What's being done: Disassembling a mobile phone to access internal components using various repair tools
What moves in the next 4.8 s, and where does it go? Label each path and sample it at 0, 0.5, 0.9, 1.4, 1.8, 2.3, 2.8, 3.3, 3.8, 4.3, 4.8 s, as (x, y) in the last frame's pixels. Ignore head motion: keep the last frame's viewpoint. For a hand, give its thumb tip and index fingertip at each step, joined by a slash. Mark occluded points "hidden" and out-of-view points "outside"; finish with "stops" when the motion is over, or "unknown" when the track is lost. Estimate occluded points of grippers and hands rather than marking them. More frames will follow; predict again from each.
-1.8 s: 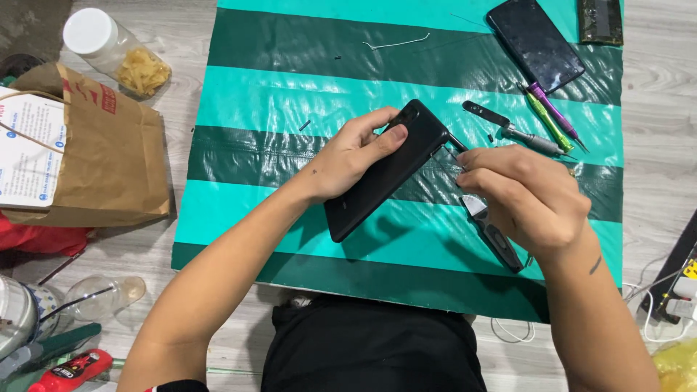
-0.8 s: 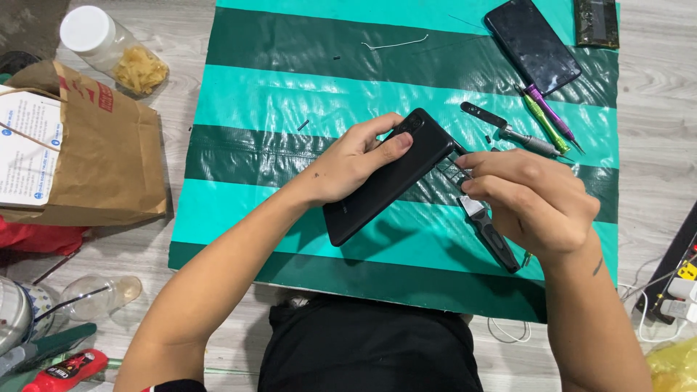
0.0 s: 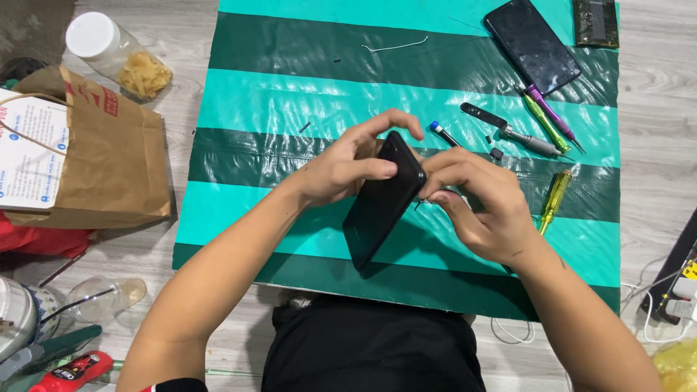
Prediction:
dark gray smartphone: (384, 199) (409, 192) (416, 194) (410, 187) (405, 190) (370, 213) (334, 166) (379, 125) (360, 120) (350, 135) (404, 166)
small black SIM tray: (419, 203) (451, 171) (451, 157) (438, 148) hidden hidden hidden hidden hidden hidden hidden
left hand: (398, 171)/(420, 136) (410, 170)/(418, 150) (418, 171)/(419, 149) (413, 155)/(414, 138) (410, 153)/(408, 142) (373, 131)/(382, 135) (312, 72)/(326, 83) (302, 66)/(307, 55) (328, 60)/(355, 61) (315, 80)/(349, 82) (376, 118)/(394, 105)
right hand: (427, 189)/(424, 197) (478, 167)/(484, 167) (466, 155)/(477, 157) (439, 157)/(452, 157) (417, 172)/(422, 161) (400, 214)/(386, 149) (376, 255)/(351, 228) (399, 173)/(392, 161) (392, 189)/(387, 175) (390, 208)/(366, 218) (446, 172)/(410, 131)

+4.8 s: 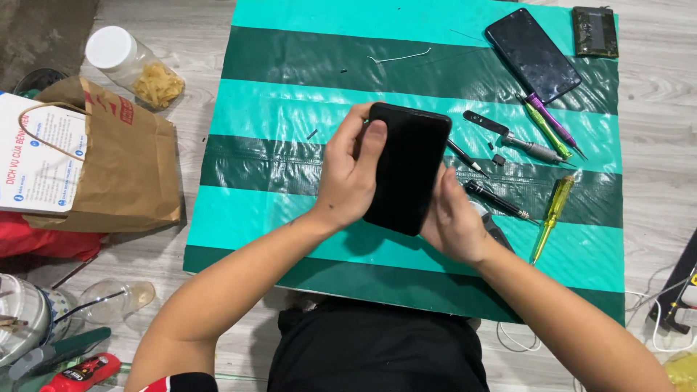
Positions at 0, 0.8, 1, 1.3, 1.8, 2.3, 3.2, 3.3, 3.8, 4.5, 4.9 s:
dark gray smartphone: (405, 169) (429, 166) (435, 157) (420, 142) (326, 85) (291, 48) (287, 55) stops
dark blue Asus smartphone: (534, 57) (534, 57) (534, 57) (534, 57) (534, 57) (528, 57) (425, 91) (414, 99) (219, 111) (211, 142) (205, 167)
green striped work table: (411, 143) (411, 143) (411, 143) (411, 143) (411, 143) (411, 143) (411, 143) (411, 143) (411, 143) (405, 148) (404, 158)
left hand: (379, 123)/(396, 112) (378, 114)/(400, 98) (399, 132)/(406, 98) (397, 140)/(431, 133) (304, 61)/(321, 63) (274, 22)/(271, 50) (419, 75)/(419, 67) (410, 78)/(410, 62) (198, 71)/(204, 91) (188, 105)/(195, 125) (180, 128)/(191, 143)
right hand: (446, 176)/(412, 137) (474, 151)/(395, 159) (470, 131)/(406, 138) (418, 168)/(461, 103) (604, 92)/(537, 139) (554, 66)/(558, 53) (473, 95)/(416, 89) (450, 103)/(407, 101) (608, 185)/(639, 154) (601, 194)/(613, 160) (606, 185)/(611, 151)

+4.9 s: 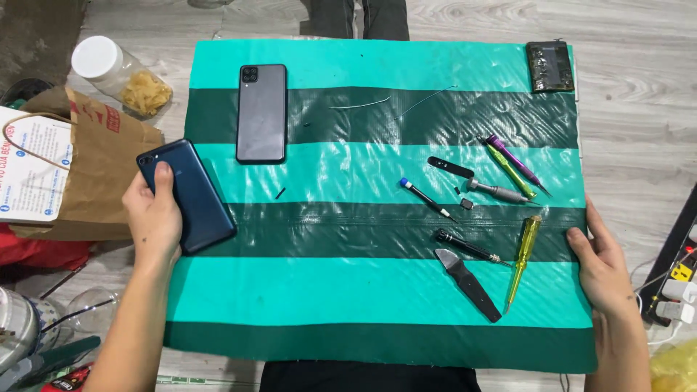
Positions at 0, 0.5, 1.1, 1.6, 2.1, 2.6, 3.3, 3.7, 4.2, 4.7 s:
dark blue Asus smartphone: (187, 197) (180, 182) (229, 126) (221, 124) (224, 126) (232, 127) (274, 142) (330, 172) (362, 214) (365, 216)
black-handled pry knife: (468, 284) (468, 284) (468, 284) (468, 284) (468, 284) (468, 284) (461, 275) (455, 277) (409, 212) (415, 217)
left hand: (161, 164)/(173, 177) (158, 149)/(163, 168) (182, 96)/(215, 91) (172, 99)/(201, 98) (180, 101)/(208, 99) (191, 99)/(214, 100) (262, 115)/(263, 103) (316, 126)/(342, 115) (373, 186)/(366, 158) (385, 193)/(369, 167)
right hand: (572, 230)/(580, 195) (569, 240)/(575, 206) (385, 54)/(359, 38) (371, 37)/(371, 46) (369, 49)/(369, 50) (358, 106)/(359, 106) (455, 297)/(483, 283) (443, 283)/(454, 274) (399, 203)/(388, 216) (406, 209)/(397, 226)

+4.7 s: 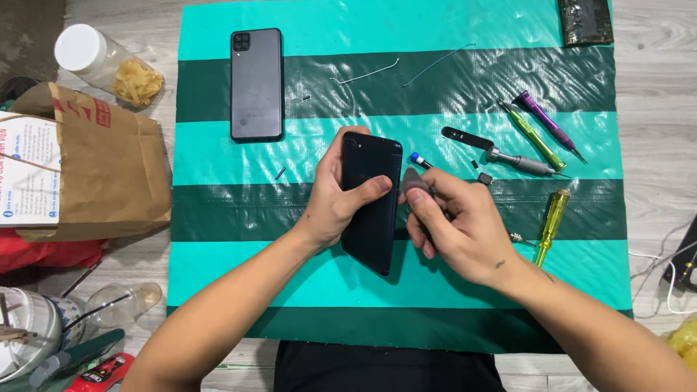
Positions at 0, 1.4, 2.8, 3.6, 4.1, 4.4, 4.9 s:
dark blue Asus smartphone: (370, 203) (321, 180) (350, 192) (358, 198) (381, 235) (386, 241) (383, 242)
black-handled pry knife: (427, 205) (431, 231) stops
silver precision screwdriver: (525, 163) (525, 163) (549, 108) (500, 124) (463, 162) (456, 172) (465, 166)
left hand: (391, 177)/(372, 148) (322, 132)/(328, 124) (365, 154)/(358, 125) (379, 166)/(366, 133) (397, 191)/(387, 163) (400, 199)/(388, 168) (397, 203)/(385, 169)
right hand: (416, 194)/(406, 214) (503, 135)/(501, 131) (556, 103)/(544, 96) (498, 130)/(540, 76) (474, 162)/(458, 144) (467, 171)/(452, 154) (480, 172)/(470, 151)

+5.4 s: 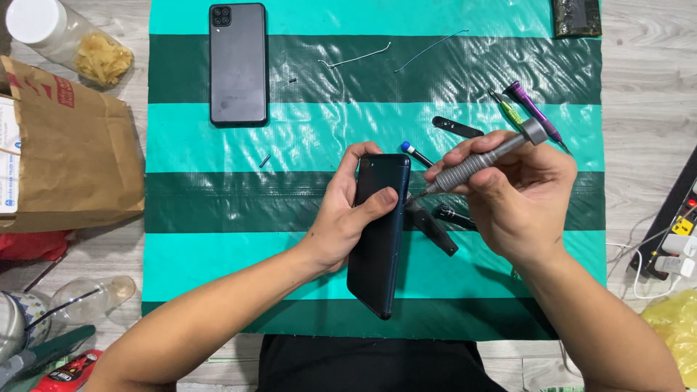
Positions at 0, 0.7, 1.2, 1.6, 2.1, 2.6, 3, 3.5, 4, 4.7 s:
dark blue Asus smartphone: (379, 234) (374, 226) (371, 230) (372, 224) (371, 218) (366, 209) (362, 206) (345, 187) (329, 209) (329, 209)
black SIM tray frame: hidden hidden hidden hidden hidden hidden hidden (429, 135) (395, 156) (372, 163)
silver precision screwdriver: (477, 162) (478, 193) (477, 200) (483, 198) (482, 192) (476, 173) (476, 173) (545, 140) (492, 142) (450, 148)
left hand: (394, 191)/(380, 159) (388, 186)/(364, 157) (389, 189)/(362, 162) (388, 186)/(362, 152) (386, 183)/(355, 149) (382, 175)/(351, 141) (382, 169)/(351, 134) (374, 158)/(349, 123) (384, 182)/(366, 119) (376, 174)/(381, 161)
right hand: (483, 176)/(473, 153) (448, 196)/(460, 193) (450, 198)/(459, 201) (453, 207)/(464, 197) (451, 204)/(457, 190) (459, 180)/(465, 174) (459, 180)/(469, 175) (534, 147)/(548, 133) (478, 147)/(484, 132) (449, 147)/(443, 137)

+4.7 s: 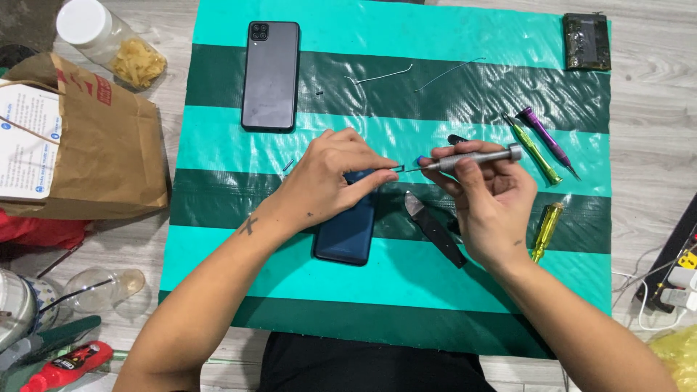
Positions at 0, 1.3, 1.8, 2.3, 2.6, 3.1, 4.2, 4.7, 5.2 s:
dark blue Asus smartphone: (348, 210) (348, 210) (348, 210) (348, 210) (348, 210) (348, 210) (348, 210) (361, 209) (363, 183)
black SIM tray frame: (392, 169) (349, 103) stops
silver precision screwdriver: (465, 160) (473, 144) (530, 99) (496, 113) (510, 100) (498, 107) (486, 116) stops
left hand: (394, 180)/(399, 169) (331, 136)/(319, 159) (368, 146)/(356, 167) (378, 161)/(365, 176) (380, 165)/(364, 177) (370, 156)/(348, 171) (353, 147)/(342, 153) (390, 208)/(361, 147) (388, 177)/(373, 122)
right hand: (464, 159)/(458, 150) (459, 157)/(456, 144) (502, 114)/(507, 101) (491, 125)/(498, 111) (495, 119)/(513, 108) (492, 122)/(503, 110) (496, 128)/(514, 104) (468, 147)/(466, 138) (449, 194)/(454, 181)

